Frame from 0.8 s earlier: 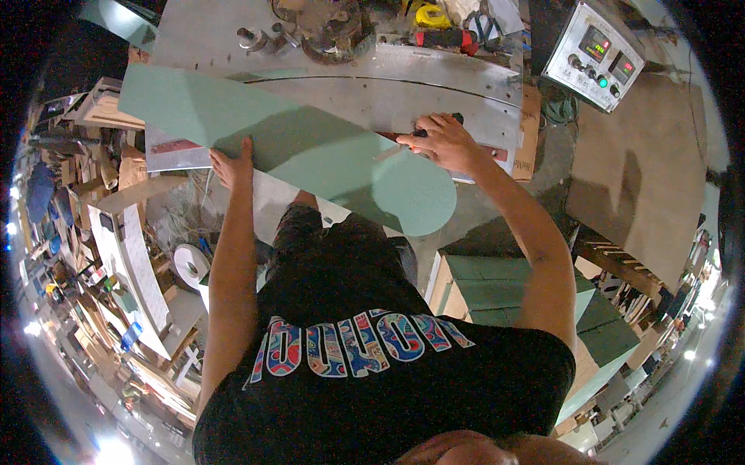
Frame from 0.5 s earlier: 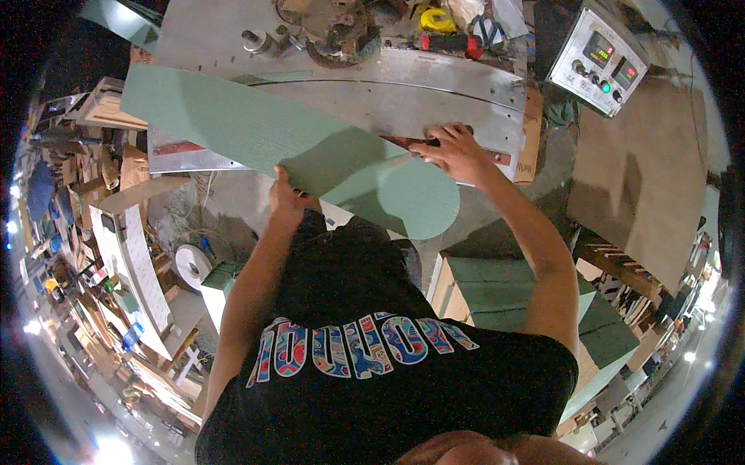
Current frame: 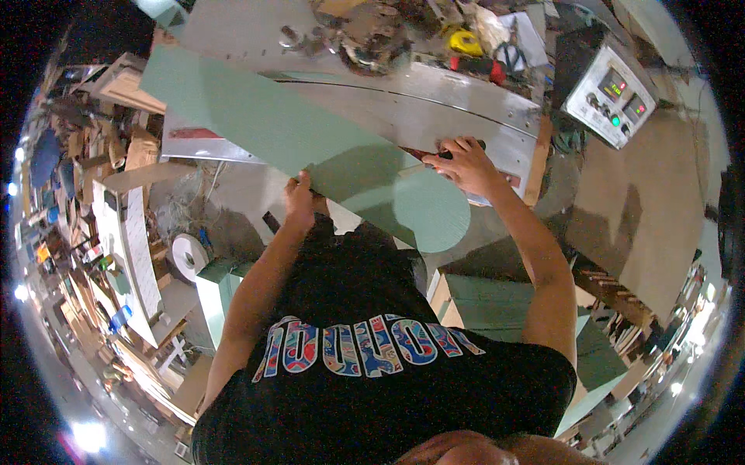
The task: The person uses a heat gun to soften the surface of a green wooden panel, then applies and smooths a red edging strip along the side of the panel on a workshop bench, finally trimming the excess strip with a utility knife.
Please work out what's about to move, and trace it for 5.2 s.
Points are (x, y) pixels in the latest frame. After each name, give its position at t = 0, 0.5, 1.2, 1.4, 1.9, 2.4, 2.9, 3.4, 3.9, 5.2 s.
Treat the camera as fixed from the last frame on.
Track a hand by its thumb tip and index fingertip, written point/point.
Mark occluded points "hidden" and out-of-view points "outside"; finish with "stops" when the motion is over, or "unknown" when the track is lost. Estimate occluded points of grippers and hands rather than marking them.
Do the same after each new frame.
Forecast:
long green wooden panel with rounded end: (310, 145) (300, 142) (291, 137) (287, 134) (279, 124) (272, 118) (263, 111) (256, 110) (246, 104) (203, 109)
black and orange utility knife: (443, 156) (370, 119) (351, 118) (335, 109) (289, 87) (259, 69) (222, 51) (192, 39) (175, 29) (150, 156)
left hand: (305, 169)/(309, 177) (304, 177)/(309, 185) (275, 165)/(285, 171) (275, 166)/(280, 172) (210, 129)/(192, 126) (193, 115)/(177, 107) (196, 118)/(179, 107) (200, 119)/(184, 108) (200, 120)/(182, 108) (137, 146)/(151, 134)
right hand: (440, 171)/(424, 160) (364, 131)/(353, 123) (347, 130)/(338, 120) (330, 123)/(322, 112) (284, 97)/(277, 87) (257, 81)/(251, 73) (221, 61)/(217, 56) (192, 46)/(190, 43) (171, 36)/(171, 33) (140, 135)/(147, 151)

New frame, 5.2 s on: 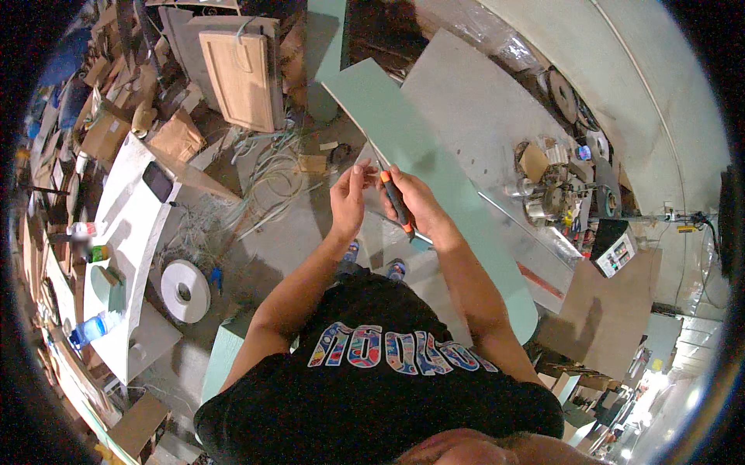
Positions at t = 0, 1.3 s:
long green wooden panel with rounded end: (442, 186) (461, 239)
black and orange utility knife: (393, 198) (531, 323)
left hand: (358, 166)/(371, 164) (417, 243)/(411, 234)
right hand: (395, 165)/(380, 186) (530, 320)/(533, 320)

